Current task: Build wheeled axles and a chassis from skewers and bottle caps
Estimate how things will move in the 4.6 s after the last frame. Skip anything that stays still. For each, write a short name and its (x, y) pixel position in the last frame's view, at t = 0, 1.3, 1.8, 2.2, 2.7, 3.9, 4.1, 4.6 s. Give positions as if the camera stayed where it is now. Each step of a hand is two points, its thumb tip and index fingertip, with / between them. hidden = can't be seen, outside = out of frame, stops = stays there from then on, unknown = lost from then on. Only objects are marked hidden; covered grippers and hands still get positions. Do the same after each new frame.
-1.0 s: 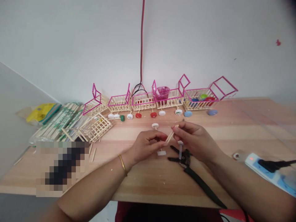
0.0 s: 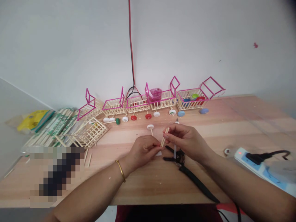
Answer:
right hand: (164, 136)/(165, 137) (166, 131)/(170, 136) (166, 134)/(167, 139) (165, 135)/(168, 140) (164, 138)/(168, 142) (163, 140)/(163, 144) (164, 140)/(163, 143) (167, 138)/(165, 141)

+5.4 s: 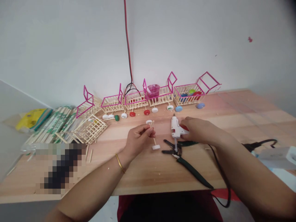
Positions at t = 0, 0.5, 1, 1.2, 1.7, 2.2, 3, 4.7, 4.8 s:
pair of short wooden sticks: (152, 126) (151, 126) (149, 125) (148, 126) (146, 125) (145, 127) (147, 130) (143, 123) (143, 123)
white hot glue gun: (178, 129) (188, 124) (193, 124) stops
dark-handled wire cutters: (180, 155) (180, 155) (180, 155) (179, 154) (185, 157) (165, 127) (165, 131) (177, 163) (177, 162)
left hand: (153, 129)/(154, 131) (152, 128)/(154, 131) (151, 128)/(152, 131) (151, 127)/(152, 131) (148, 124)/(149, 128) (148, 127)/(151, 130) (150, 131)/(158, 128) (146, 122)/(144, 121) (145, 121)/(144, 121)
right hand: (181, 135)/(183, 130) (192, 127)/(191, 123) (184, 153)/(183, 139) (194, 172)/(184, 143) (201, 166)/(187, 145) (172, 139)/(164, 118) (169, 141)/(164, 122) (192, 166)/(182, 155) (192, 167)/(182, 159)

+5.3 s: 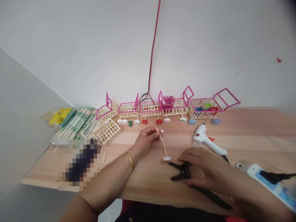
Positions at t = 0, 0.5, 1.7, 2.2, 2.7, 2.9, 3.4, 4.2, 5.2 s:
pair of short wooden sticks: (158, 133) (171, 150) (175, 147) (193, 135) (206, 127) (206, 127) (206, 128) (200, 129) (196, 132)
skewer axle with two white caps: (164, 146) (164, 146) (175, 148) (191, 140) (201, 133) (201, 134) (201, 135) (195, 136) (191, 140)
dark-handled wire cutters: (187, 173) (193, 178) stops
left hand: (161, 134)/(160, 132) (176, 158)/(176, 155) (176, 149)/(168, 150) (185, 142)/(180, 142) (192, 135)/(197, 126) (185, 141)/(187, 128) (174, 137)/(175, 128) (164, 140)/(166, 130) (140, 218)/(158, 196)
right hand: (186, 180)/(179, 163) (172, 158)/(173, 158) (178, 148)/(176, 149) (192, 136)/(190, 138) (203, 130)/(201, 131) (202, 131)/(201, 132) (201, 131)/(201, 132) (196, 132)/(197, 134) (192, 136)/(193, 137)

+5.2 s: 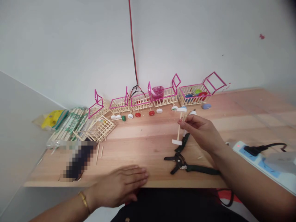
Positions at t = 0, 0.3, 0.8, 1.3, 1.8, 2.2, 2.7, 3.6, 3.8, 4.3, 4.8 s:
pair of short wooden sticks: (184, 118) (183, 120) (177, 124) (171, 130) (168, 133) (167, 134) (167, 135) (166, 137) (166, 134) (165, 134) (162, 137)
skewer axle with two white caps: (179, 126) (179, 129) (173, 134) (166, 135) (160, 130) stops
skewer axle with yellow and green caps: (123, 116) (123, 116) (123, 116) (123, 116) (123, 116) (123, 116) (126, 121) (133, 134) (145, 132) (152, 129) (151, 129)
left hand: (137, 201)/(152, 181) (102, 192)/(98, 201) (153, 146)/(154, 145) (170, 136)/(168, 138) (161, 133)/(161, 128) (141, 124)/(142, 120) (127, 119)/(125, 118) (130, 149)/(135, 144) (143, 147)/(147, 142) (154, 142)/(154, 133) (146, 126)/(145, 133)
right hand: (180, 123)/(181, 124) (179, 125)/(180, 126) (174, 129)/(175, 131) (171, 133)/(170, 134) (169, 135)/(168, 136) (170, 137)/(169, 138) (169, 137)/(169, 139) (169, 139)/(168, 140) (168, 136)/(167, 137) (169, 135)/(167, 136) (165, 136)/(161, 136)

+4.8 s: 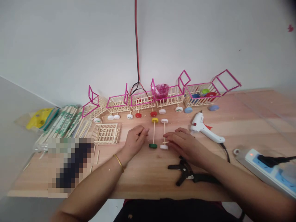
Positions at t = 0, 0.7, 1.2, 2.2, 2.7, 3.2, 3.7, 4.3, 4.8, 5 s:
pair of short wooden sticks: (166, 142) (166, 145) (167, 146) (168, 146) (169, 140) (173, 132) (174, 128) (173, 128) (170, 133) (169, 133)
skewer axle with two white caps: (165, 134) (166, 134) (168, 136) (170, 137) (175, 137) stops
left hand: (148, 129)/(147, 137) (157, 149)/(159, 145) (158, 151)/(158, 148) (160, 157)/(157, 149) (156, 144)/(156, 143) (150, 134)/(153, 139) (151, 136)/(152, 140) (150, 134)/(152, 139) (155, 139)/(156, 134) (157, 141)/(158, 139)
right hand: (170, 142)/(165, 141) (170, 144)/(164, 144) (171, 145)/(167, 147) (172, 146)/(169, 147) (174, 142)/(170, 142) (177, 135)/(172, 134) (177, 132)/(173, 129) (177, 133)/(173, 128) (176, 134)/(173, 135) (176, 135)/(172, 135)

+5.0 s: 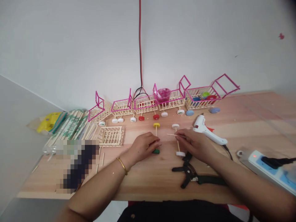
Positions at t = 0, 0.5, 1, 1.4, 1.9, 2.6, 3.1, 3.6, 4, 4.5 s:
pair of short wooden sticks: (172, 135) (181, 124) (179, 127) (177, 129) (183, 130) (191, 123) (222, 109) (223, 110) (191, 123) (176, 135)
skewer axle with yellow and green caps: (156, 138) (159, 142) (165, 150) (166, 153) (166, 153) (166, 153) (165, 150) (156, 137) (157, 141) (156, 141)
left hand: (160, 144)/(161, 142) (162, 149)/(158, 146) (167, 158)/(166, 157) (168, 160)/(167, 160) (167, 160)/(167, 160) (166, 160)/(167, 159) (164, 156)/(164, 156) (156, 141)/(155, 137) (159, 146)/(158, 138) (160, 144)/(156, 139)
right hand: (178, 137)/(175, 138) (185, 133)/(178, 129) (177, 142)/(176, 133) (178, 143)/(175, 137) (182, 136)/(182, 138) (195, 127)/(195, 131) (228, 115)/(222, 118) (224, 116)/(219, 122) (192, 134)/(192, 135) (179, 139)/(178, 134)

